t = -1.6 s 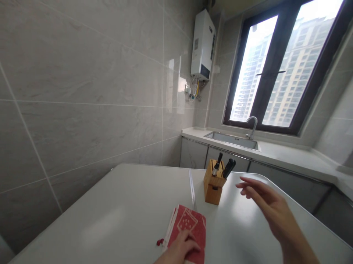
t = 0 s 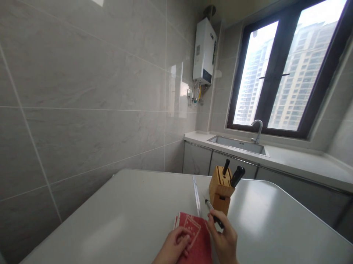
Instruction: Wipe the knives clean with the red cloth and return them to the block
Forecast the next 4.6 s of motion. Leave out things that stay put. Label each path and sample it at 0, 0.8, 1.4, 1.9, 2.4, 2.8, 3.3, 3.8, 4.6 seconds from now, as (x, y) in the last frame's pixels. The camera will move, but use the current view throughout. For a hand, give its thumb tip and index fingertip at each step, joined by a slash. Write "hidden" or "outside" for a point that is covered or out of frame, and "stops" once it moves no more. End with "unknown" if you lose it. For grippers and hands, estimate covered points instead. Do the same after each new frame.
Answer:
red patterned cloth: (194, 238) (194, 231) (190, 239) (192, 240) (196, 239) (199, 236) (200, 238) (199, 240) (198, 245)
black-handled steel knife: (212, 211) (179, 215) (165, 207) (179, 210) (186, 214) (190, 216) (185, 215) stops
left hand: (191, 235)/(193, 237) (182, 223)/(185, 225) (169, 214)/(171, 214) (181, 224)/(181, 220) (185, 229)/(186, 223) (187, 233)/(191, 232) (185, 228)/(188, 226) stops

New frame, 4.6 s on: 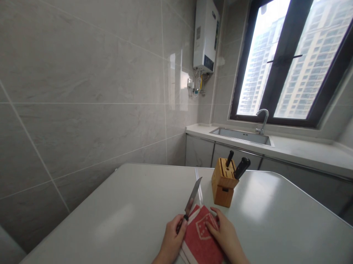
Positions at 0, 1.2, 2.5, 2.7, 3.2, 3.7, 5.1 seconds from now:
red patterned cloth: (201, 235) (204, 229) (199, 235) (198, 236) (199, 235) (203, 232) (212, 215)
black-handled steel knife: (189, 208) (198, 212) (207, 217) (211, 216) (214, 218) (199, 211) (179, 194)
left hand: (188, 221)/(191, 221) (192, 229)/(197, 224) (196, 232)/(200, 239) (197, 233)/(200, 239) (196, 231)/(195, 234) (188, 221)/(190, 226) (171, 213)/(172, 210)
right hand: (210, 221)/(210, 209) (214, 210)/(209, 208) unknown

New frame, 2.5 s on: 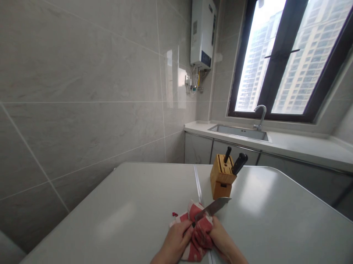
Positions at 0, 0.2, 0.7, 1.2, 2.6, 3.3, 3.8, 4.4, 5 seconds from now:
red patterned cloth: (197, 230) (196, 231) (198, 230) (202, 227) (210, 210) (206, 219) (202, 224) (197, 229) (197, 229)
black-handled steel knife: (205, 212) (209, 211) (212, 213) (197, 207) (177, 191) (199, 208) (199, 210) (208, 213) (206, 211)
left hand: (195, 227)/(198, 233) (195, 228)/(198, 234) (194, 227)/(194, 229) (187, 217)/(188, 222) (170, 210)/(171, 206) (188, 220)/(190, 224) (188, 222)/(191, 225) (191, 227)/(194, 225) (190, 224)/(192, 223)

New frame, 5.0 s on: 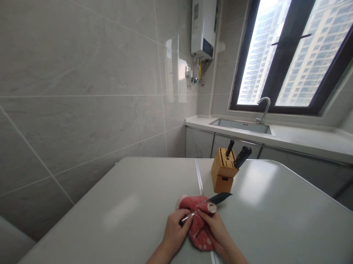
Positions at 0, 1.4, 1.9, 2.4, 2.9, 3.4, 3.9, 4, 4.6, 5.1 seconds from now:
black-handled steel knife: (208, 204) (209, 208) (208, 209) (208, 209) (197, 213) stops
left hand: (192, 216)/(194, 215) (192, 219)/(193, 209) (191, 217)/(194, 215) (191, 216)/(194, 215) (186, 209)/(190, 215) (184, 207)/(188, 213) (183, 207)/(186, 205) stops
right hand: (198, 210)/(199, 204) (201, 208)/(199, 203) (202, 206)/(200, 204) (202, 205)/(200, 203) (203, 205)/(201, 204) stops

